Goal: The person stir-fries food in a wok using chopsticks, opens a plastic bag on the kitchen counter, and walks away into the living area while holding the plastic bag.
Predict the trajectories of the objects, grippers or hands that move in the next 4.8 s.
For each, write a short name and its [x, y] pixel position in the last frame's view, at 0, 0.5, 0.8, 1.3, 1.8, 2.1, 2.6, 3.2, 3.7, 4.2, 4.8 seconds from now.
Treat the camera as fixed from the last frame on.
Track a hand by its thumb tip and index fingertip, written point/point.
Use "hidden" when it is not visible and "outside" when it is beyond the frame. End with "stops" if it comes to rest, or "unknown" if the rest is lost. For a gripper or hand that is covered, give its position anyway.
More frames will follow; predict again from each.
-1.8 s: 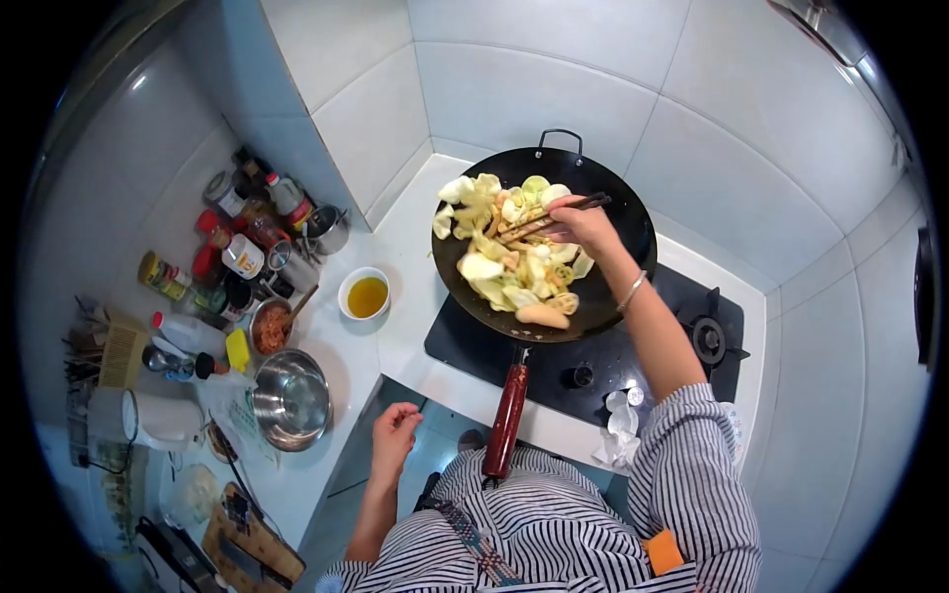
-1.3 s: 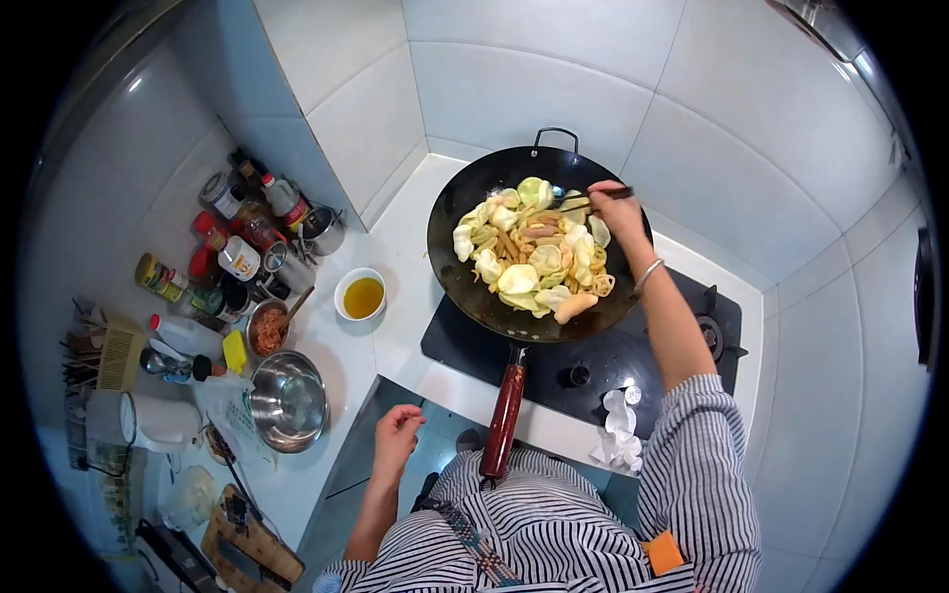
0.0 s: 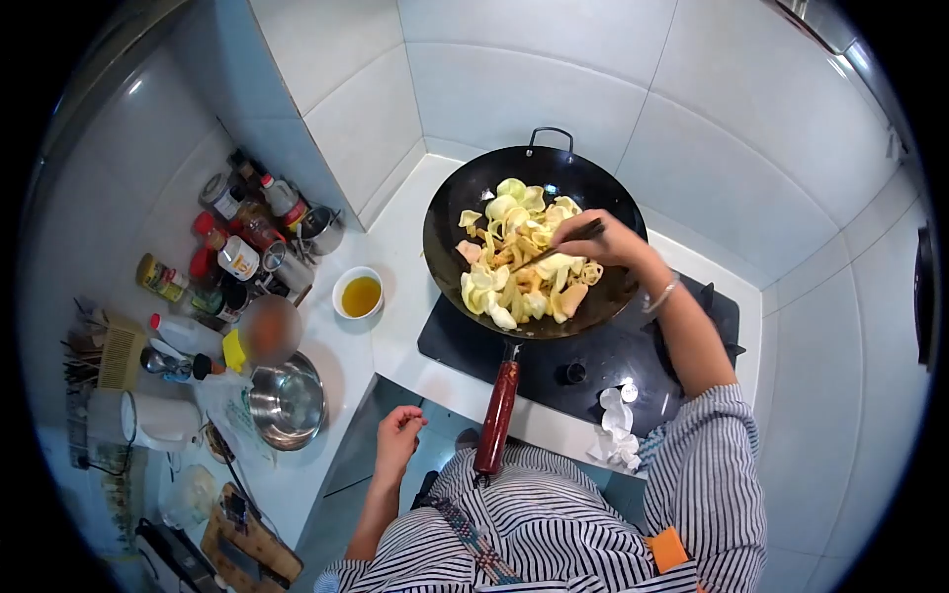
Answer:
pair of dark chopsticks: [560, 245] [600, 224] [534, 204] [597, 213] [587, 219] [573, 251] [586, 218] [608, 245] [571, 270] [628, 197] [522, 231]
left hand: [419, 420]/[422, 414] [423, 420]/[426, 414] [417, 424]/[421, 418] [419, 421]/[421, 415] [420, 423]/[422, 417] [414, 425]/[418, 420] [424, 431]/[426, 426] [429, 432]/[430, 425] [432, 429]/[434, 422] [425, 437]/[426, 430] [426, 438]/[426, 433]
right hand: [563, 251]/[559, 243] [592, 217]/[589, 212] [536, 192]/[530, 188] [597, 206]/[596, 206] [586, 210]/[585, 210] [571, 250]/[565, 247] [583, 221]/[580, 216] [606, 244]/[601, 240] [572, 273]/[566, 269] [631, 190]/[629, 188] [525, 219]/[520, 218]

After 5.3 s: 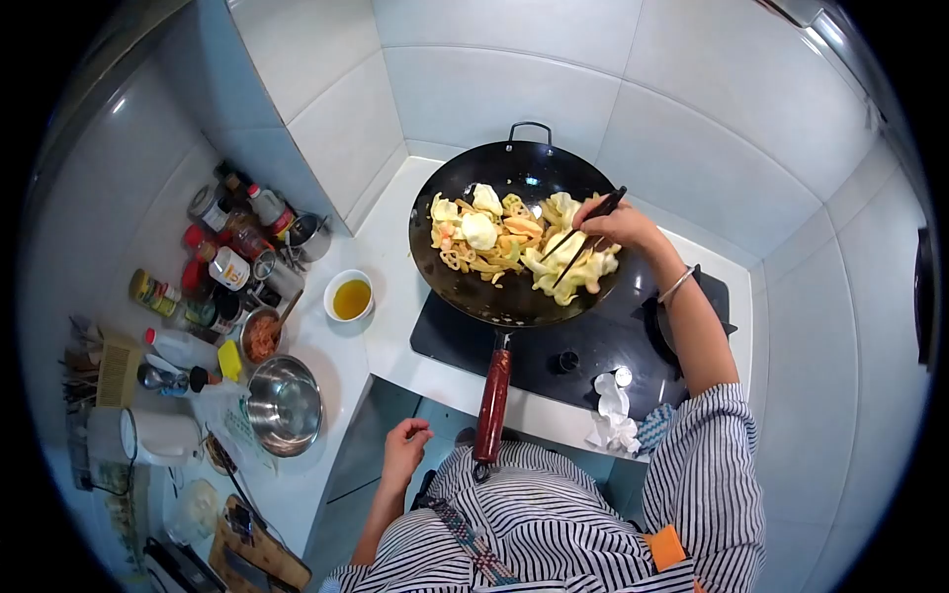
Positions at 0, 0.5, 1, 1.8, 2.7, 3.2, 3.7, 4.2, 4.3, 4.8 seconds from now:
pair of dark chopsticks: [584, 233] [605, 216] [511, 201] [586, 222] [574, 245] [739, 446] [741, 472] [645, 263] [637, 263] [621, 285]
pale green vegetable slice: hidden hidden hidden hidden [517, 245] [594, 535] [512, 549] [536, 243] [535, 244] [549, 288]
right hand: [586, 226]/[579, 227] [600, 212]/[598, 211] [514, 194]/[510, 190] [585, 216]/[582, 218] [579, 244]/[580, 239] [810, 372]/[809, 365] [820, 406]/[828, 391] [704, 266]/[696, 259] [684, 265]/[677, 260] [640, 275]/[636, 277]

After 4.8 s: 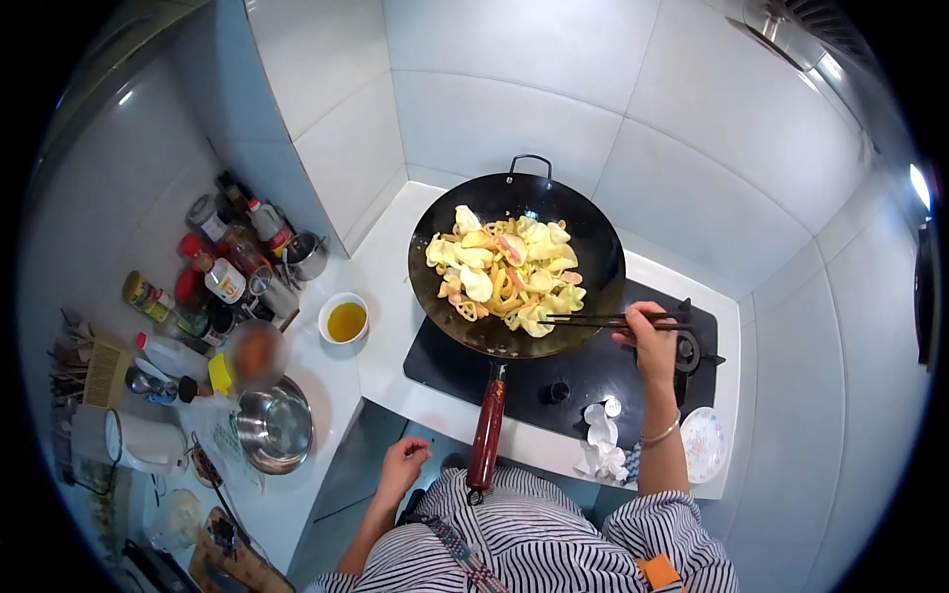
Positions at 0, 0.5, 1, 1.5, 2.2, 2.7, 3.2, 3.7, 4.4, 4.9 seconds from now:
pair of dark chopsticks: [615, 320] [601, 324] [650, 340] [689, 499] [651, 391] [515, 364] [288, 509] [274, 498] [256, 482] [256, 482]
translucent plastic bag with green print: [220, 431] [220, 431] [220, 431] [220, 431] [220, 431] [220, 431] [220, 431] [220, 431] [210, 471] [221, 510]
pale green vegetable slice: [546, 322] [543, 324] [539, 319] [552, 576] hidden hidden hidden hidden hidden hidden
left hand: [426, 454]/[426, 447] [423, 458]/[423, 453] [425, 457]/[425, 450] [427, 457]/[427, 451] [429, 466]/[426, 459] [341, 519]/[343, 514] [258, 526]/[260, 523] [248, 521]/[241, 516] [212, 523]/[211, 513] [207, 530]/[207, 522]
right hand: [634, 311]/[629, 312] [613, 315]/[610, 317] [686, 334]/[677, 332] [769, 431]/[761, 424] [720, 367]/[713, 361] [556, 352]/[553, 347] [274, 528]/[259, 525] [268, 507]/[263, 506] [196, 462]/[192, 461] [173, 525]/[177, 520]

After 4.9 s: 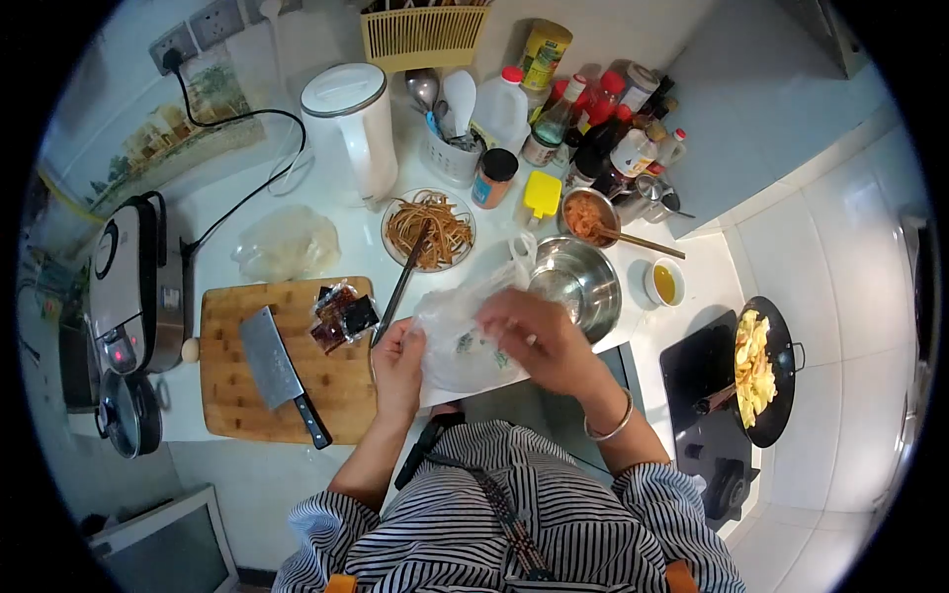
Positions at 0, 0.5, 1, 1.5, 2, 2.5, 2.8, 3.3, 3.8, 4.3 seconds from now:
translucent plastic bag with green print: [472, 329] [476, 346] [473, 349] [476, 349] [448, 328] [426, 307] [421, 306] [420, 315] [429, 307] [436, 313]
left hand: [421, 333]/[428, 322] [455, 359]/[465, 351] [474, 355]/[483, 351] [505, 353]/[510, 355] [411, 312]/[410, 303] [400, 300]/[397, 285] [412, 316]/[404, 301] [427, 340]/[411, 328] [437, 338]/[421, 324] [449, 345]/[432, 329]
right hand: [497, 331]/[491, 323] [438, 341]/[436, 338] [427, 345]/[422, 340] [431, 346]/[423, 338] [470, 337]/[464, 331] [843, 380]/[840, 389] [834, 358]/[833, 361] [836, 353]/[834, 353] [837, 345]/[836, 344] [842, 338]/[842, 338]

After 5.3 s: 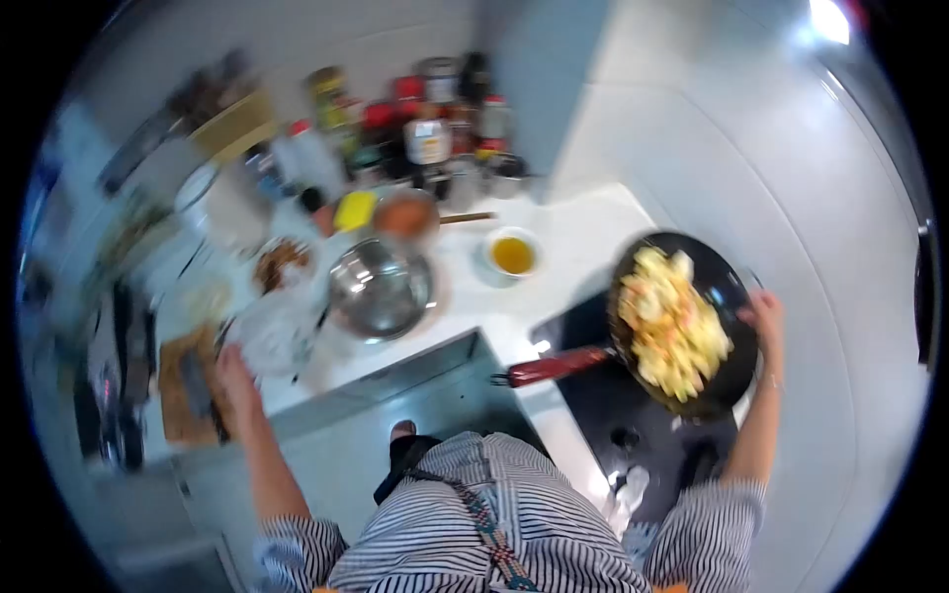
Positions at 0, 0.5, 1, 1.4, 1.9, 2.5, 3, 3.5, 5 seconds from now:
translucent plastic bag with green print: [273, 332] [259, 340] [198, 399] [180, 414] [170, 557] outside hidden hidden hidden
left hand: [233, 347]/[235, 341] [225, 343]/[231, 338] [162, 373]/[174, 364] [209, 460]/[194, 439] [205, 559]/[209, 557] outside unknown
right hand: [752, 296]/[747, 297] [680, 271]/[678, 264] [230, 400]/[207, 365] [195, 433]/[185, 418] [202, 578]/[186, 592] outside unknown

